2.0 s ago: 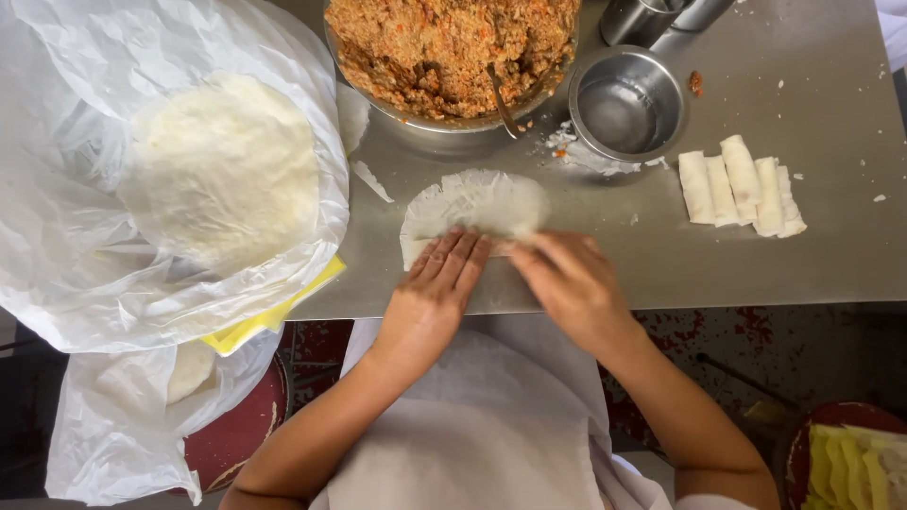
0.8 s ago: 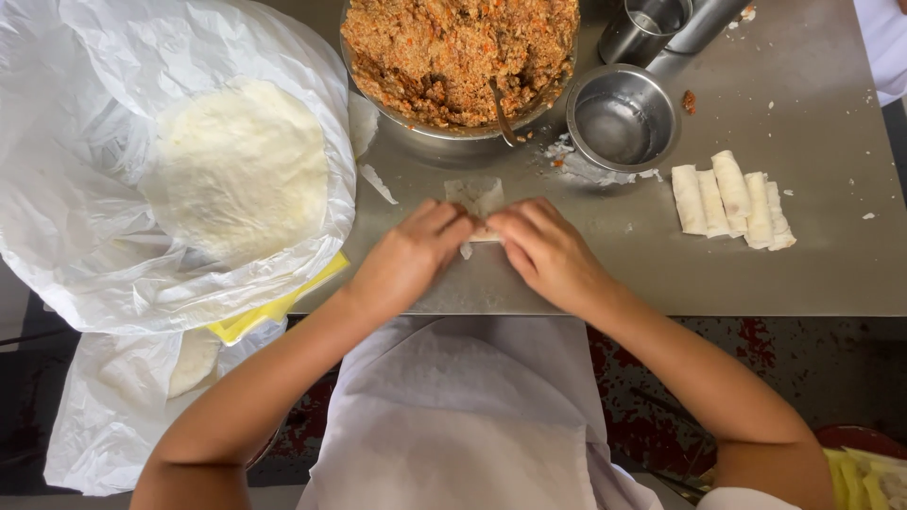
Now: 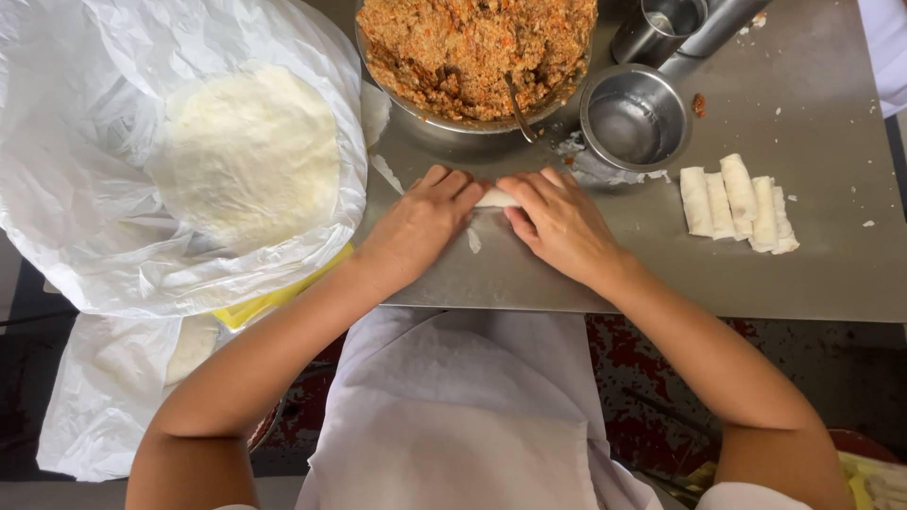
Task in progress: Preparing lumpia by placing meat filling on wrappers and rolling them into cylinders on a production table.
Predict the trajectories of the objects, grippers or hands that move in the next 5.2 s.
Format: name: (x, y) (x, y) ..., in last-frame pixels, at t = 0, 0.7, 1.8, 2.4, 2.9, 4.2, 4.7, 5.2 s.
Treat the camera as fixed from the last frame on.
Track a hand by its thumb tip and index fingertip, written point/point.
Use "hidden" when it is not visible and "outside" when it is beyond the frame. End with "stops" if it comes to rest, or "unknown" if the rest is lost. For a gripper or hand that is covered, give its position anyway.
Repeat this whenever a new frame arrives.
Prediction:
lumpia roll: (492, 198) (497, 208) (717, 189) stops
lumpia wrapper: (249, 159) (249, 159) (228, 106) (536, 244) (540, 239) (498, 232) (475, 233) (467, 242)
left hand: (474, 199)/(474, 202) (483, 208)/(488, 207) (213, 178)/(218, 165) (441, 251)/(457, 233) (483, 279)/(481, 251) (459, 313)/(453, 284) (450, 308)/(451, 304) (439, 306)/(442, 308)
right hand: (509, 209)/(499, 189) (511, 224)/(508, 208) (639, 242)/(642, 211) (555, 245)/(575, 201) (510, 277)/(500, 265) (486, 299)/(479, 287) (473, 303)/(470, 286) (492, 281)/(490, 274)

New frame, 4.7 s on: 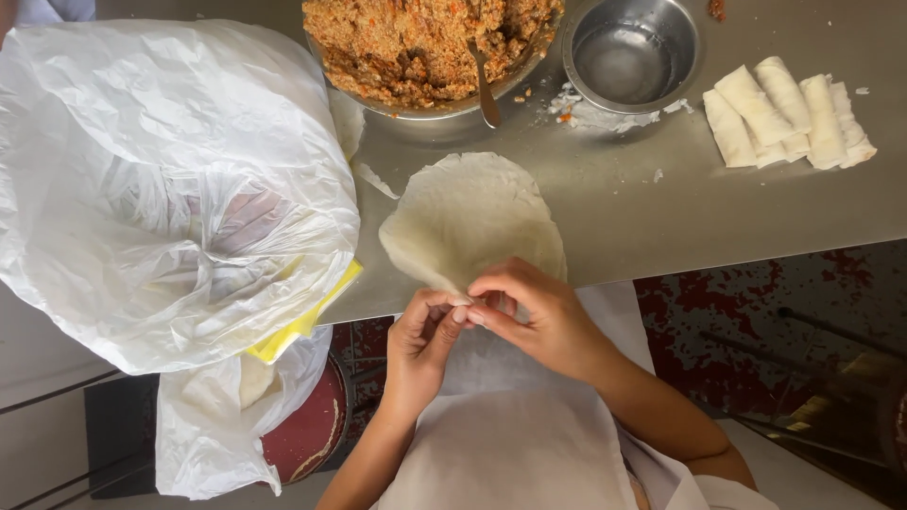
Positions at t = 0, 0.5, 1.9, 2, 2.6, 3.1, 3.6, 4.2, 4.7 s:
lumpia wrapper: (473, 227) (469, 236) (468, 230) (469, 229) (491, 252) (546, 225) (519, 259) (503, 282) (487, 247)
lumpia wrapper: hidden hidden hidden hidden (452, 232) (424, 240) (297, 241) stops
left hand: (463, 309)/(463, 305) (451, 309)/(455, 310) (444, 301)/(447, 285) (443, 305)/(447, 280) (441, 278)/(464, 272) (365, 242)/(363, 209) (447, 267)/(475, 230) (442, 251)/(445, 230) (464, 311)/(490, 291)
right hand: (482, 302)/(474, 287) (499, 275)/(494, 269) (459, 257)/(434, 236) (476, 240)/(449, 223) (480, 280)/(473, 232) (557, 187)/(541, 174) (530, 221)/(511, 206) (545, 228)/(538, 197) (469, 86)/(464, 71)

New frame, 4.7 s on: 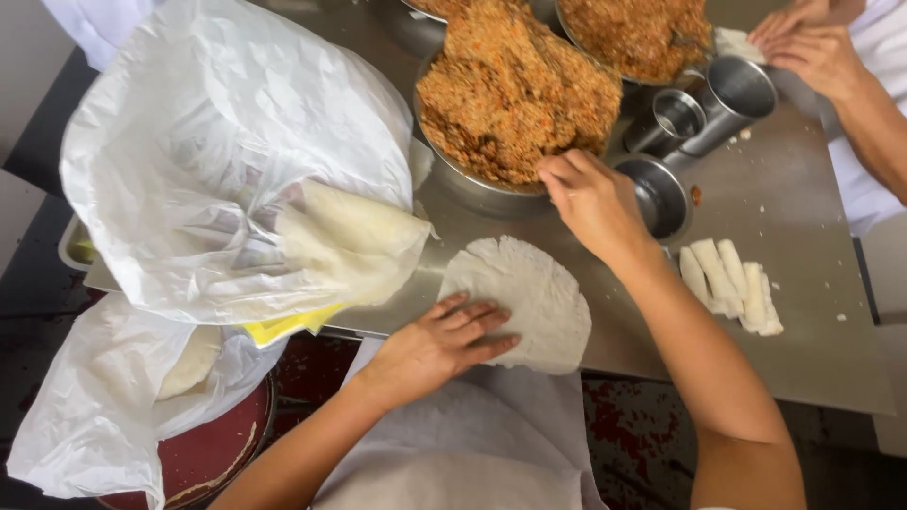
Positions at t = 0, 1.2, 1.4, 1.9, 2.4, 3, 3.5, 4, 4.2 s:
metal fork: (550, 170) (616, 293) (669, 261) (615, 165) (618, 297) (526, 152) (528, 208) stops
left hand: (485, 350)/(512, 339) (489, 350)/(488, 353) (488, 346)/(488, 352) (482, 350)/(480, 354) (484, 351)/(483, 353) (481, 353)/(485, 355) (510, 346)/(503, 348) (529, 291)/(527, 280) (530, 327)/(532, 313)
right hand: (542, 179)/(541, 167) (609, 286)/(597, 294) (643, 251)/(630, 255) (610, 161)/(597, 164) (605, 291)/(592, 296) (548, 164)/(535, 172) (557, 360)/(550, 347) (547, 298)/(541, 278) (531, 332)/(530, 315)

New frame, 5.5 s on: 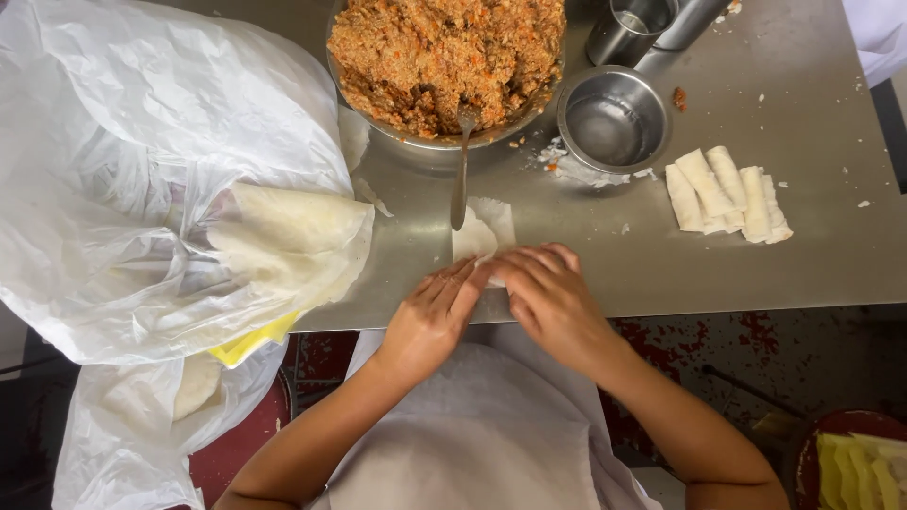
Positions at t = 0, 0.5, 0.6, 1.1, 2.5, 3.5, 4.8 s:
lumpia wrapper: (485, 246) (488, 244) (484, 253) (489, 248) (489, 232) (507, 269) (794, 220)
lumpia wrapper: (293, 241) (293, 241) (293, 241) (293, 241) (293, 241) (293, 241) (530, 311)
left hand: (476, 284)/(490, 265) (482, 288)/(496, 269) (484, 288)/(497, 270) (502, 297)/(502, 260) (476, 239)/(466, 238) (492, 288)/(497, 263) (457, 303)/(472, 295)
right hand: (511, 283)/(490, 267) (525, 217)/(525, 157) (493, 267)/(472, 207) (500, 248)/(488, 190) (506, 243)/(498, 219) (514, 266)/(500, 235) (587, 278)/(585, 263)

